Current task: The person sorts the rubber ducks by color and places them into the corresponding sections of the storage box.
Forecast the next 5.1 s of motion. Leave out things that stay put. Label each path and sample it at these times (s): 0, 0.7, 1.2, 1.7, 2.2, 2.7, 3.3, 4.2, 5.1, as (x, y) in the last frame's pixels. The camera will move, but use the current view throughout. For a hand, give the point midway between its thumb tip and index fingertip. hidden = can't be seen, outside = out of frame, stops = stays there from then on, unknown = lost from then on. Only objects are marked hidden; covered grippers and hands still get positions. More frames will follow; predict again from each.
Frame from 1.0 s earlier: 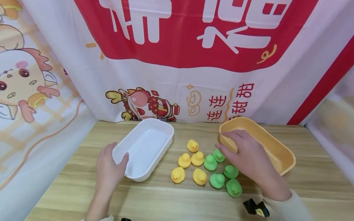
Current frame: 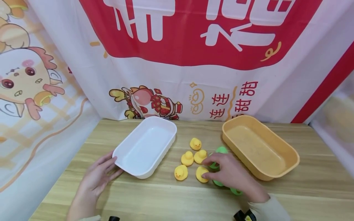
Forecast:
yellow rubber duck: (202, 174) (203, 175) (200, 168) (201, 162) (203, 160) (206, 159) (207, 159) (205, 159) (163, 155)
right hand: (199, 170) (199, 175) (198, 168) (199, 160) (203, 158) (205, 157) (205, 155) (205, 156) (161, 151)

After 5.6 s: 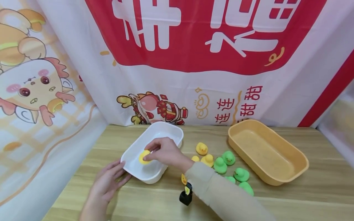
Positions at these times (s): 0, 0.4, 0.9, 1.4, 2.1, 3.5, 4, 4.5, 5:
yellow rubber duck: (145, 157) (138, 163) stops
right hand: (142, 154) (133, 160) (132, 162) (133, 163) (131, 155) (188, 147) (185, 164) (181, 174) (181, 178)

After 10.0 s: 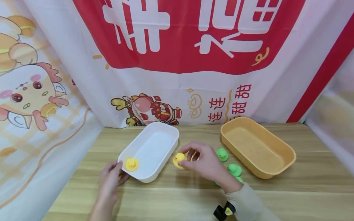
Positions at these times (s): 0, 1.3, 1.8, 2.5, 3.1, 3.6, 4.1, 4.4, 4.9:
yellow rubber duck: (180, 160) (141, 153) (139, 153) (141, 156) stops
right hand: (177, 158) (137, 150) (135, 151) (137, 153) (136, 151) (136, 148) (137, 146) (137, 144) (146, 123)

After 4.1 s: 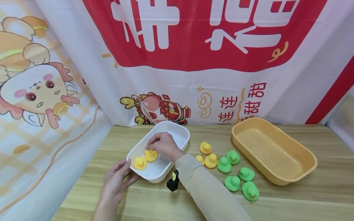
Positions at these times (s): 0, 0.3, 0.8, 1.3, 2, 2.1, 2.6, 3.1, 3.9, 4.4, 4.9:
right hand: (145, 146) (145, 144) (154, 123) (195, 139) (213, 154) (213, 155) (211, 158) (211, 159) (210, 159) stops

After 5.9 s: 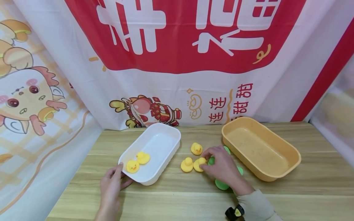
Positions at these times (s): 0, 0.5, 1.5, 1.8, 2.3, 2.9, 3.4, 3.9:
yellow rubber duck: (200, 165) (199, 165) (199, 155) (201, 153) (203, 151) (202, 150) (201, 151) (198, 154)
right hand: (198, 162) (197, 161) (199, 151) (202, 149) (203, 147) (203, 146) (202, 147) (200, 149)

